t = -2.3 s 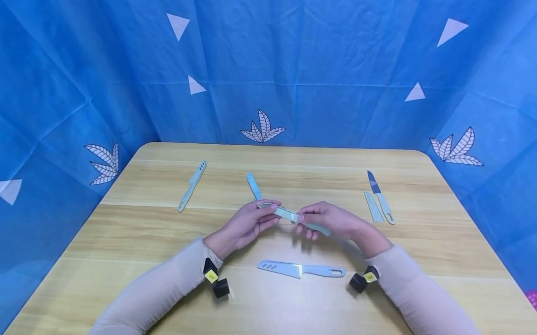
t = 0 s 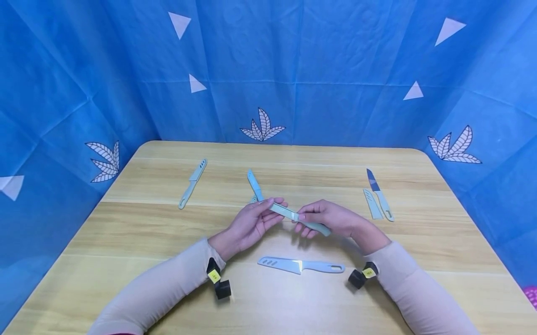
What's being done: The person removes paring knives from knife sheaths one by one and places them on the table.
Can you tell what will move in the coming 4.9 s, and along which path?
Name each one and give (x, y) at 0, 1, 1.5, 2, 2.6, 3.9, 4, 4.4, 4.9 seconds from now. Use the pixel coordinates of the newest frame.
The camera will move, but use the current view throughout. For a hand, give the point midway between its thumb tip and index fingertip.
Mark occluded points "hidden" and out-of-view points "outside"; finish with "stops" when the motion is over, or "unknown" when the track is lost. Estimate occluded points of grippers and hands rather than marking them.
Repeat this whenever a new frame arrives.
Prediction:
mint green paring knife with white blade: (300, 219) (300, 218) (303, 217) (304, 217) (307, 216) (319, 211) (320, 210) (323, 208) (331, 202)
mint green knife sheath: (282, 210) (281, 210) (280, 208) (278, 207) (276, 205) (269, 196) stops
left hand: (273, 200) (272, 200) (270, 198) (269, 197) (267, 196) (259, 187) stops
right hand: (294, 222) (295, 222) (297, 221) (299, 221) (302, 221) (315, 215) (316, 214) (319, 212) (327, 206)

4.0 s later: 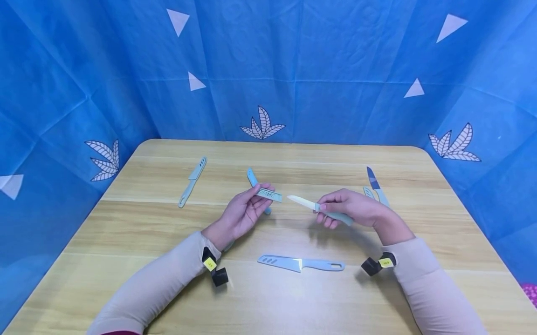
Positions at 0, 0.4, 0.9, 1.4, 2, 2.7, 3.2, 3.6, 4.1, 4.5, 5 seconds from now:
mint green paring knife with white blade: (320, 208) (324, 207) (331, 200) (340, 195) (348, 189) (354, 185) (359, 184) (361, 183) (362, 185) stops
mint green knife sheath: (269, 195) (268, 195) (267, 195) (274, 192) (282, 186) (294, 184) (306, 185) (313, 183) (319, 185) (324, 187) (331, 191)
left hand: (258, 185) (257, 184) (260, 183) (268, 180) (276, 174) (291, 172) (303, 172) (310, 171) (317, 175) (324, 178) (331, 183)
right hand: (316, 212) (319, 211) (327, 204) (335, 198) (342, 190) (349, 185) (354, 182) (357, 182) stops

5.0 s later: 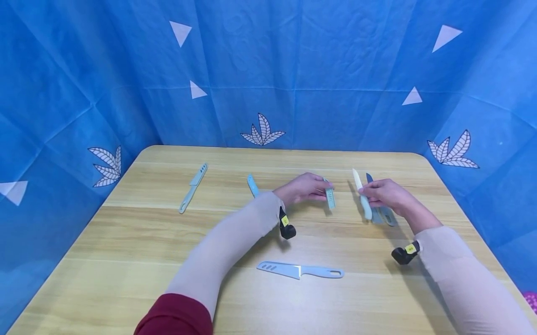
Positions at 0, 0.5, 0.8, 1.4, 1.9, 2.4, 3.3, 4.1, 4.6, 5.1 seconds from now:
mint green knife sheath: (330, 196) (338, 203) (342, 203) (346, 204) stops
left hand: (330, 189) (338, 194) (342, 195) (345, 197) (349, 198) (350, 197) (348, 197) (345, 186) (342, 185) (336, 188)

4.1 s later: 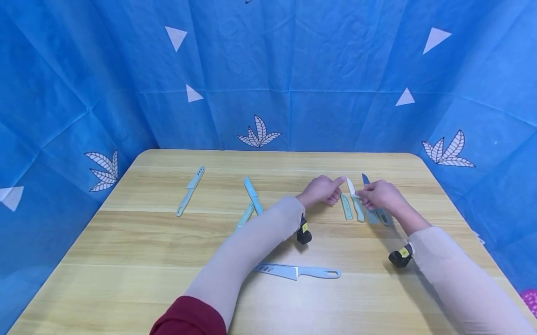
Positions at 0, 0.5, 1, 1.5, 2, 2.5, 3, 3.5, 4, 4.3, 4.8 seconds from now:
left hand: (341, 187) (338, 186) (332, 189) (322, 191) (311, 199) (299, 220) (291, 237) (289, 251) (287, 265) (284, 271) (282, 274)
right hand: (356, 196) (356, 197) (354, 199) (350, 201) (342, 212) (335, 223) (330, 235) (325, 247) (320, 260) (319, 265) (319, 273)

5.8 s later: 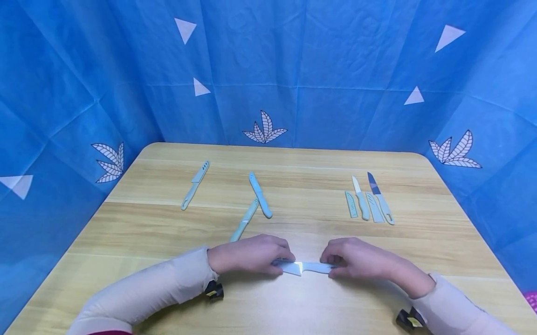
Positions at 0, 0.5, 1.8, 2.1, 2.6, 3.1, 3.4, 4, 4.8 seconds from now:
light blue knife with handle hole: (304, 266) (304, 260) (306, 242) (305, 230) (306, 220) (306, 220) (306, 222) stops
light blue slotted knife sheath: (287, 267) (289, 260) (289, 245) (289, 233) (288, 222) stops
left hand: (284, 269) (285, 261) (289, 246) (288, 234) (288, 222) stops
right hand: (324, 272) (324, 264) (327, 244) (327, 232) (329, 223) (317, 221) (311, 225) (308, 227) (306, 231)

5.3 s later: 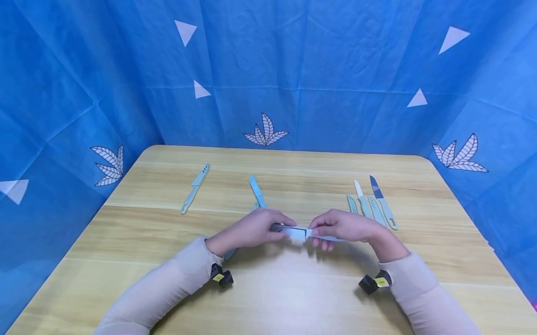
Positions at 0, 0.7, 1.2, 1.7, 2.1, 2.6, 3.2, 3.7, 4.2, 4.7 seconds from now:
light blue slotted knife sheath: (290, 233) (289, 226) (287, 222) (284, 220) (283, 220) (284, 222) (284, 223) (283, 224) (281, 229) (280, 231)
left hand: (289, 232) (284, 220) (283, 215) (278, 209) (278, 207) (280, 210) (279, 210) (278, 212) (275, 217) (275, 220)
right hand: (308, 238) (308, 233) (306, 230) (302, 228) (301, 229) (301, 234) (302, 235) (301, 237) (299, 242) (299, 244)

